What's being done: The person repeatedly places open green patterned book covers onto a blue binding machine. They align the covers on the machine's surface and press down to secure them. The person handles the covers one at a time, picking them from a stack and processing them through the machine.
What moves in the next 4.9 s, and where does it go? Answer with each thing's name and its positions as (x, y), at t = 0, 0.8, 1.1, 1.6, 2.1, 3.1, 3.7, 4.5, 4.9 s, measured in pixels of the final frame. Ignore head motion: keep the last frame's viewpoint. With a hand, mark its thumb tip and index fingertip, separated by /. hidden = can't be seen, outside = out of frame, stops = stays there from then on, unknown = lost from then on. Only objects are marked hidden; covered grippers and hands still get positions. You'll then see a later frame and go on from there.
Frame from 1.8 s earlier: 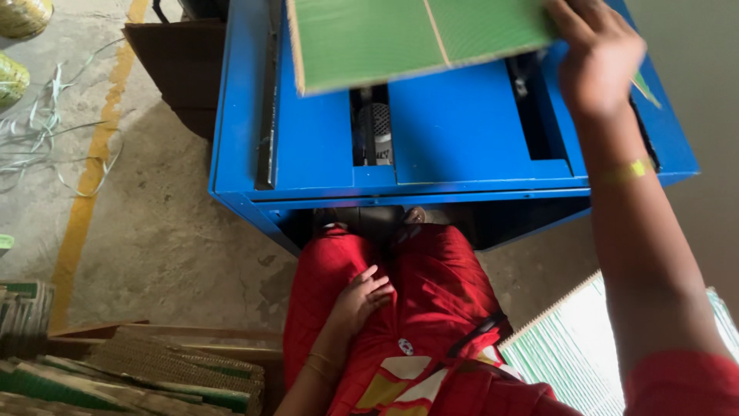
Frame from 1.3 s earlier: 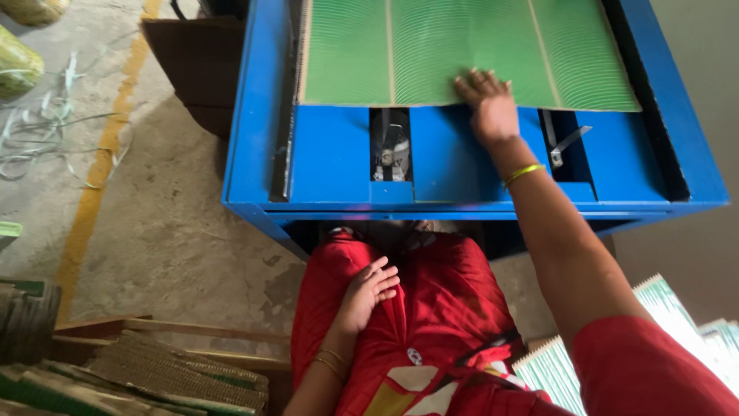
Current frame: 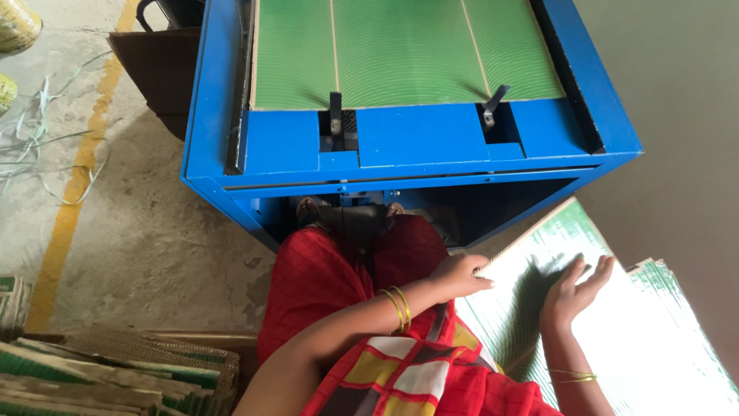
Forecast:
green leaf-patterned cover sheet: (600, 335) (594, 243) (542, 131) (394, 167) (367, 167) (323, 65) (396, 11) (432, 73) (432, 73)
green leaf-patterned cover sheet: hidden (607, 332) (607, 332) (607, 332) (607, 332) (607, 332) (607, 332) (607, 332) (669, 394)
left hand: (490, 284)/(481, 276) (474, 226)/(485, 217) (399, 195)/(411, 186) (294, 225)/(303, 215) (240, 232)/(256, 214) (210, 172)/(240, 136) (345, 261)/(346, 243) (421, 252)/(430, 244) (516, 300)/(517, 302)
right hand: (581, 259)/(616, 255) (506, 255)/(521, 231) (468, 269)/(500, 219) (530, 226)/(513, 197) (483, 223)/(462, 201) (511, 139)/(496, 129) (417, 53)/(392, 35) (466, 203)/(466, 179) (638, 294)/(672, 293)

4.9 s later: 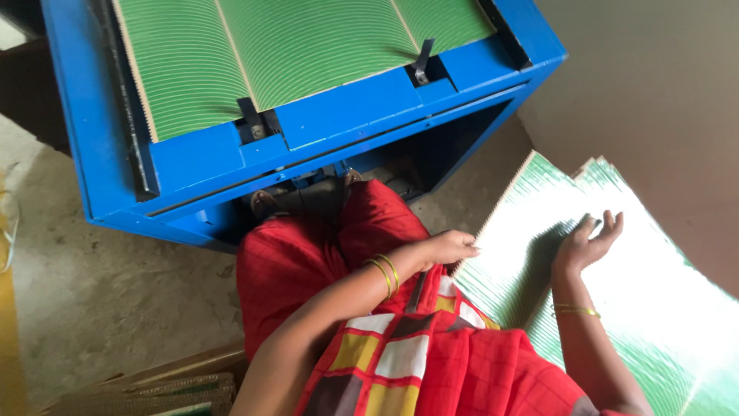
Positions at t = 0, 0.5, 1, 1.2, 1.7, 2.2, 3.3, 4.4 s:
green leaf-patterned cover sheet: (629, 306) (573, 246) (264, 166) (232, 186) (222, 204) (148, 220) (6, 192) (281, 6)
left hand: (483, 249)/(485, 250) (428, 226)/(438, 227) (150, 292)/(178, 266) (153, 286)/(180, 261) (183, 275)/(200, 253) (165, 289)/(186, 263) (192, 262)/(195, 216) (201, 125)/(194, 106)
right hand: (592, 215)/(622, 208) (521, 182)/(532, 153) (419, 233)/(406, 171) (449, 182)/(423, 140) (460, 182)/(429, 144) (461, 175)/(438, 131) (456, 123)/(433, 107) (351, 77)/(322, 53)

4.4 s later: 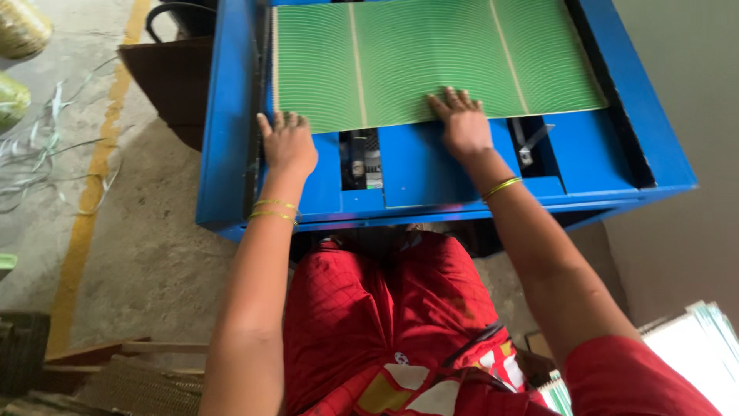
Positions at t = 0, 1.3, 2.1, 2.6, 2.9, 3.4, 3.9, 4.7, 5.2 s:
green leaf-patterned cover sheet: (430, 64) (389, 108) (389, 108) hidden hidden hidden hidden hidden hidden
green leaf-patterned cover sheet: (681, 358) (620, 341) outside (578, 235) (487, 244) (432, 244) (432, 245) (454, 41) (439, 65)
left hand: (302, 138)/(300, 119) (548, 351)/(546, 350) (533, 336)/(526, 330) (353, 243)/(366, 239) (317, 263)/(336, 257) (289, 267)/(309, 248) (271, 272)/(309, 246) (378, 306)/(381, 277) (367, 285)/(374, 268)

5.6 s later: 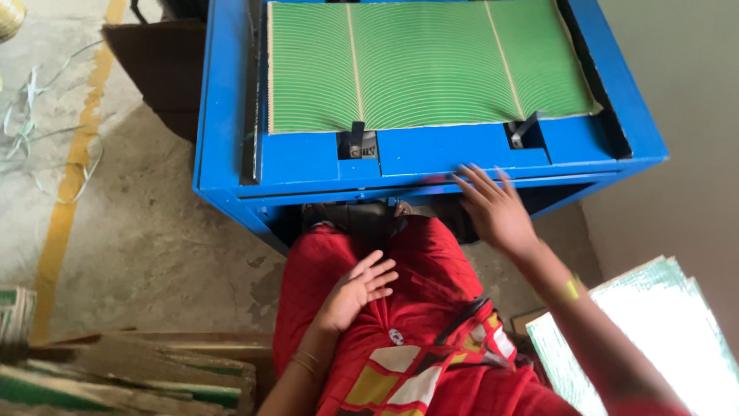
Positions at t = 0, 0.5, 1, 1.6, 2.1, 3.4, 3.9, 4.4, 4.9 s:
green leaf-patterned cover sheet: (647, 341) (633, 371) (592, 368) (414, 318) (257, 349) (578, 246) (484, 123) (487, 15) (452, 47)
left hand: (367, 269)/(381, 252) (515, 308)/(510, 303) (538, 306)/(529, 319) (476, 213)/(494, 198) (345, 192)/(356, 174) (305, 265)/(311, 235) (376, 282)/(386, 262) (387, 266)/(393, 254) (383, 263)/(392, 254)
right hand: (471, 208)/(461, 181) (646, 332)/(708, 342) (614, 315)/(645, 307) (371, 251)/(363, 232) (268, 288)/(259, 276) (552, 230)/(543, 217) (574, 163)/(586, 161) (535, 45)/(534, 34) (450, 114)/(426, 94)

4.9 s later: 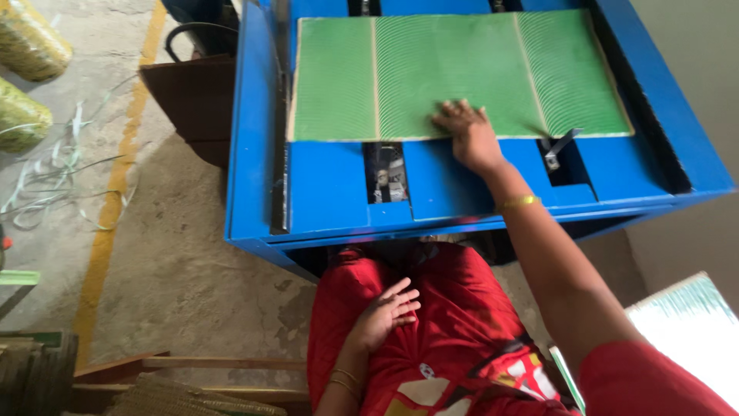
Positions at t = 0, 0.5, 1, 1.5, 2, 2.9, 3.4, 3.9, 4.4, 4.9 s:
green leaf-patterned cover sheet: (456, 76) (507, 135) (507, 135) (507, 135) (507, 135) hidden hidden hidden hidden hidden
green leaf-patterned cover sheet: (687, 335) (687, 335) outside outside outside (491, 255) (508, 242) (513, 251) (530, 230) (482, 78)
left hand: (395, 293)/(405, 281) (424, 301)/(437, 287) (532, 325)/(531, 313) (556, 357)/(541, 326) (457, 335)/(466, 335) (319, 310)/(323, 286) (345, 293)/(328, 261) (354, 315)/(322, 264) (377, 323)/(328, 249) (338, 119)/(302, 90)
right hand: (461, 135)/(434, 116) (603, 281)/(621, 259) (662, 341)/(709, 348) (611, 315)/(645, 302) (622, 368)/(663, 311) (588, 282)/(575, 245) (599, 278)/(596, 254) (615, 277)/(608, 250) (647, 248)/(645, 232) (582, 81)/(579, 49)

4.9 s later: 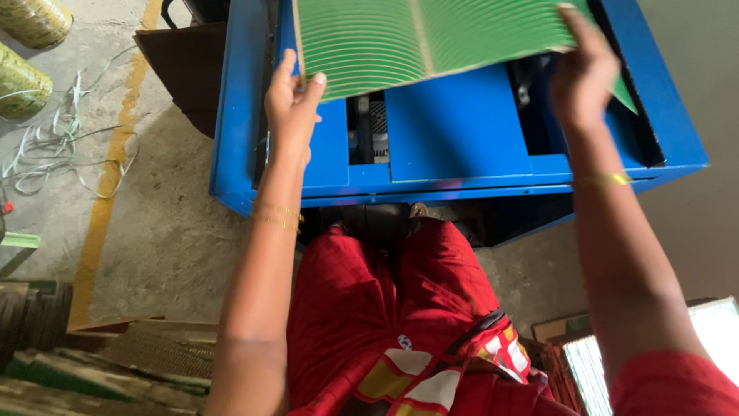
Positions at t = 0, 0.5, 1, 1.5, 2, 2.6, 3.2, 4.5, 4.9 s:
green leaf-patterned cover sheet: (462, 35) (443, 56) (456, 73) (456, 73) (456, 73) hidden hidden hidden hidden
green leaf-patterned cover sheet: (704, 341) (704, 341) (704, 341) (704, 341) outside outside outside (591, 359) (488, 206)
left hand: (323, 78)/(290, 49) (319, 139)/(317, 113) (408, 199)/(422, 189) (545, 318)/(531, 290) (525, 312)/(516, 294) (544, 320)/(520, 303) (520, 307)/(520, 290) (346, 232)/(360, 218) (325, 215)/(330, 199)
right hand: (566, 46)/(563, 12) (454, 127)/(456, 92) (597, 253)/(631, 226) (648, 319)/(697, 319) (637, 286)/(676, 277) (675, 299)/(694, 309) (647, 269)/(676, 270) (605, 252)/(603, 221) (626, 182)/(631, 151)

